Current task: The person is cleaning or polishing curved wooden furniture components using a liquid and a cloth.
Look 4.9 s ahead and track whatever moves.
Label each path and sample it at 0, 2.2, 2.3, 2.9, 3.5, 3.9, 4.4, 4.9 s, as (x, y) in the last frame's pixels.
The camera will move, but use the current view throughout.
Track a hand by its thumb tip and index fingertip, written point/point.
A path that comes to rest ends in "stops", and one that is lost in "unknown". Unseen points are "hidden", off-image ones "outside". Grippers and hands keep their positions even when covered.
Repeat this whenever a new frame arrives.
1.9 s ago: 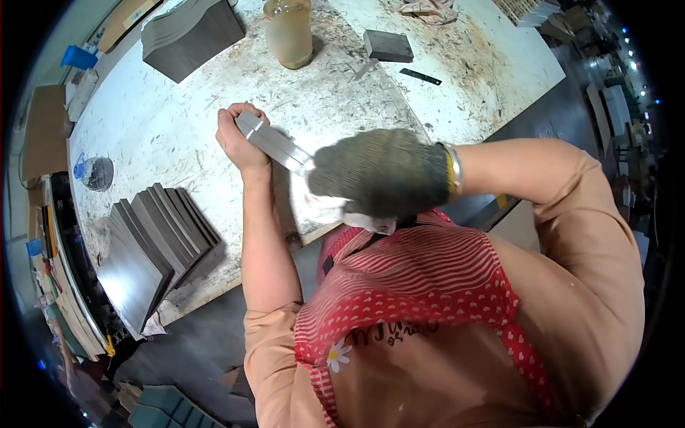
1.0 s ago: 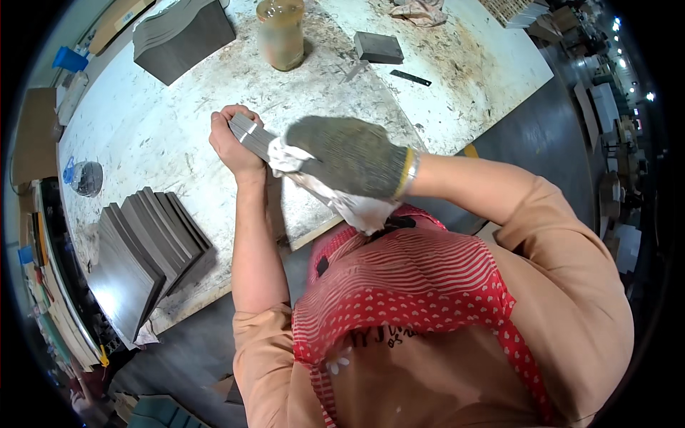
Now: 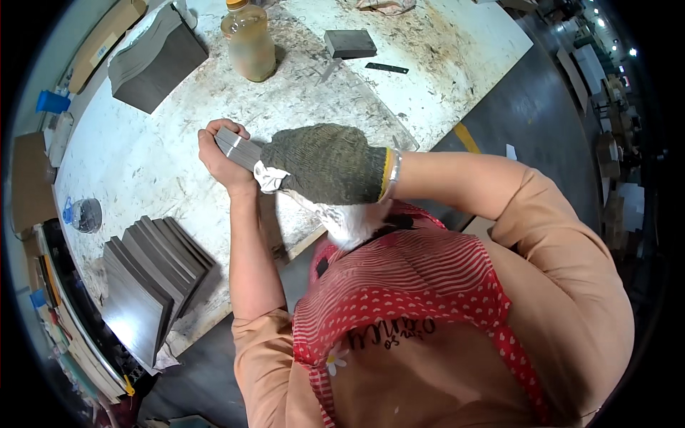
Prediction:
pair of curved gray wooden panels: (248, 156) (244, 183) (243, 182) (264, 152) (307, 112) (282, 151) (291, 141) (298, 137)
stained white cloth: (332, 214) (371, 206) (367, 205) (349, 174) (243, 187) (255, 197) (267, 247) (263, 242)
left hand: (199, 135)/(232, 128) (164, 163)/(188, 152) (164, 164)/(188, 152) (209, 170)/(200, 150) (263, 193)/(237, 174) (263, 192)/(239, 176) (273, 183)/(259, 164) (266, 188)/(258, 165)
right hand: (308, 205)/(280, 176) (354, 182)/(328, 175) (350, 186)/(323, 182) (331, 127)/(318, 112) (259, 181)/(242, 170) (261, 194)/(227, 187) (237, 220)/(226, 214) (228, 233)/(217, 228)

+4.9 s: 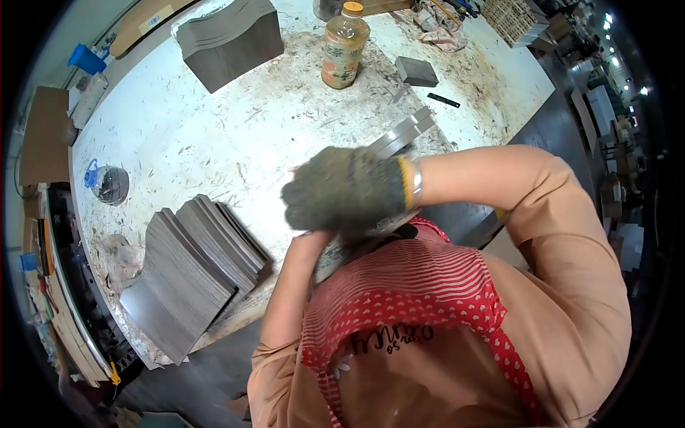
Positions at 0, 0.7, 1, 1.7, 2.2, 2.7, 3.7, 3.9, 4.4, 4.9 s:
pair of curved gray wooden panels: (387, 143) (406, 139) (404, 142) (346, 183) (341, 189) (340, 195) (341, 196) (342, 199) (343, 198) (346, 204)
stained white cloth: (364, 231) (347, 230) (353, 233) (389, 185) (363, 134) (369, 136) (368, 137) (367, 140) (360, 181) (351, 231)
left hand: (347, 185)/(343, 161) (352, 191)/(340, 164) (356, 196)/(348, 174) (348, 195)/(329, 182) (324, 199)/(319, 185) (320, 208)/(320, 185) (316, 206)/(322, 185) (321, 203)/(322, 189) (330, 209)/(325, 186) (346, 190)/(331, 169)
right hand: (325, 219)/(315, 213) (344, 215)/(310, 186) (328, 219)/(300, 200) (365, 164)/(348, 120) (362, 187)/(343, 161) (365, 193)/(343, 170) (362, 193)/(344, 165) (362, 200)/(343, 169) (367, 193)/(358, 168) (338, 200)/(315, 196)

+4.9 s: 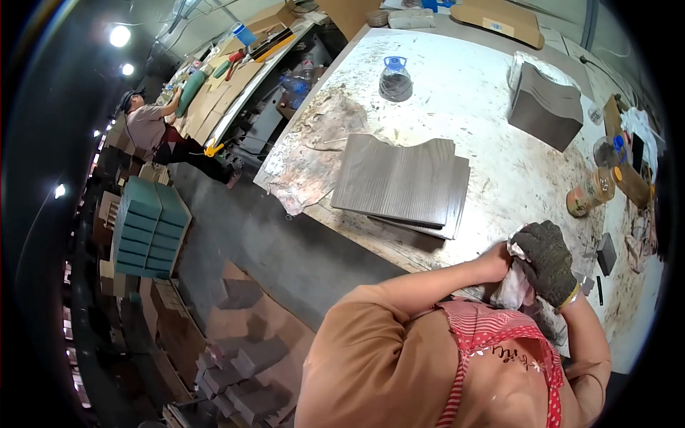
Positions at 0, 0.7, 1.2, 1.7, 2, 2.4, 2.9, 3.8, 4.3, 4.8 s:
pair of curved gray wooden panels: (513, 270) (506, 279) (536, 269) (527, 258) (524, 258) (522, 260) (511, 265) (505, 261) (515, 265) (416, 162)
stained white cloth: (516, 278) (553, 260) (600, 281) (560, 276) (554, 276) (555, 274) (561, 275) (583, 258) (540, 287) (562, 301)
left hand: (523, 264)/(530, 245) (520, 278)/(528, 259) (511, 271)/(520, 250) (511, 259)/(517, 241) (517, 250)/(523, 245) (511, 256)/(522, 249) (507, 281)/(515, 251) (500, 273)/(505, 254) (510, 274)/(510, 254) (338, 120)/(345, 114)
right hand: (529, 256)/(526, 239) (564, 249)/(565, 232) (613, 268)/(628, 250) (583, 262)/(598, 246) (577, 262)/(594, 248) (576, 262)/(588, 245) (565, 272)/(578, 248) (546, 272)/(550, 269) (554, 292)/(564, 267) (578, 285)/(586, 265)

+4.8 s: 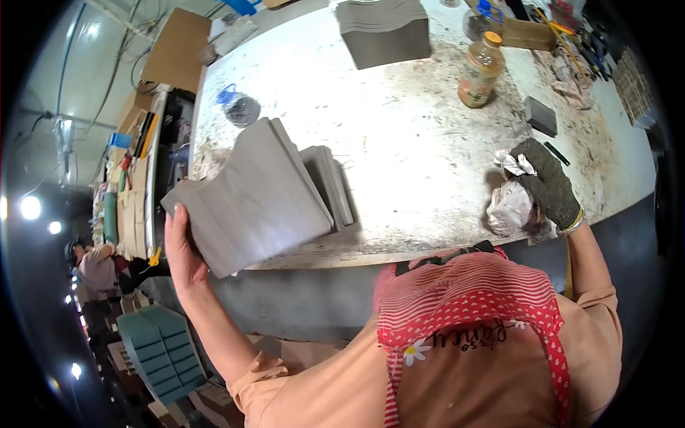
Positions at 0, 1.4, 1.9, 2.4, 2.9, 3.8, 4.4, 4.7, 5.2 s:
pair of curved gray wooden panels: (252, 198) (292, 178) stops
pair of curved gray wooden panels: (387, 44) (396, 43) (392, 43) (396, 42) (445, 166) (464, 168) stops
stained white cloth: (513, 201) (511, 88) (510, 97) (506, 93) (546, 130) (572, 152) (585, 162) (531, 171) (542, 149)
left hand: (180, 207)/(188, 193) (356, 50)/(348, 29) (351, 46)/(340, 29) (367, 66)/(362, 49) (403, 162)/(408, 141) (463, 69)/(453, 60) (492, 101)/(481, 90) (508, 126)/(517, 132) (500, 74)/(473, 39)
right hand: (521, 175)/(517, 150) (495, 51)/(488, 18) (497, 55)/(491, 43) (490, 51)/(484, 36) (555, 92)/(555, 74) (572, 177)/(581, 148) (595, 151)/(587, 135) (551, 159)/(556, 135) (561, 152)/(550, 140)

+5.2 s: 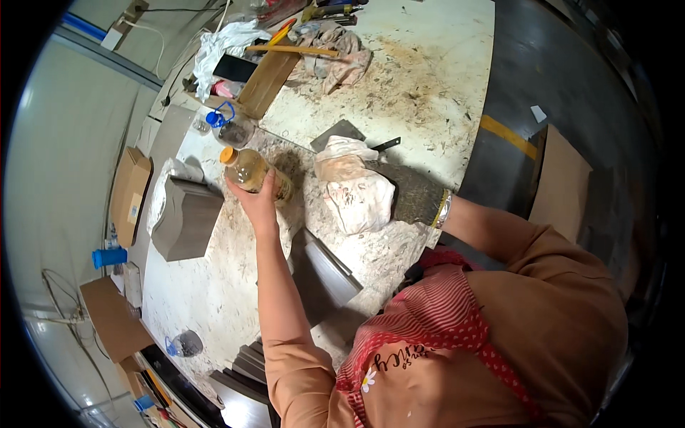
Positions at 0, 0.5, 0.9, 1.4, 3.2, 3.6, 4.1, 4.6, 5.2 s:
pair of curved gray wooden panels: (319, 278) (319, 278) (319, 278) (319, 278) (318, 270) (318, 265) (292, 308) (317, 252) (307, 305)
stained white cloth: (353, 190) (356, 194) (359, 195) (352, 199) (358, 185) (352, 191) (270, 289) (281, 330) (279, 308)
plastic bottle with orange cap: (256, 177) (287, 212) (270, 228) (282, 213) (241, 166) stops
left hand: (270, 171)/(231, 167) (305, 217)/(305, 177) (283, 221)/(294, 193) (289, 222)/(293, 191) (287, 276)/(277, 272) (294, 276)/(270, 270) (315, 303)/(296, 287) (327, 301)/(308, 291) (324, 296)/(305, 282)
right hand: (372, 166)/(352, 172) (371, 172)/(353, 171) (374, 172)/(354, 174) (363, 169)/(358, 178) (362, 173)/(342, 175) (342, 199)/(326, 186) (292, 305)/(268, 296) (321, 340)/(290, 328) (312, 315)/(283, 305)

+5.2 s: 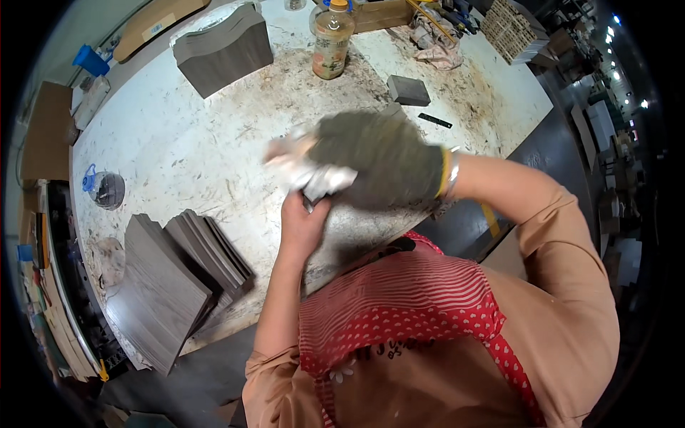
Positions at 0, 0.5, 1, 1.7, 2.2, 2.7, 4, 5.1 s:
pair of curved gray wooden panels: (315, 199) (369, 140) (349, 178) (355, 165) (320, 204) (320, 210) (330, 185) (343, 186)
stained white cloth: (308, 171) (295, 187) (411, 117) (287, 198) (305, 179) (291, 132) (342, 130) (344, 180)
left hand: (328, 203)/(317, 178) (331, 211)/(324, 196) (334, 220)/(314, 194) (327, 228)/(322, 212) (323, 217)/(312, 196) (327, 218)/(312, 196) (256, 132)/(282, 131) (265, 132)/(294, 144)
right hand: (344, 200)/(318, 169) (338, 208)/(311, 174) (426, 120)/(411, 100) (320, 238)/(293, 218) (316, 194)/(294, 174) (306, 187)/(287, 162) (353, 137)/(344, 122) (365, 204)/(350, 184)

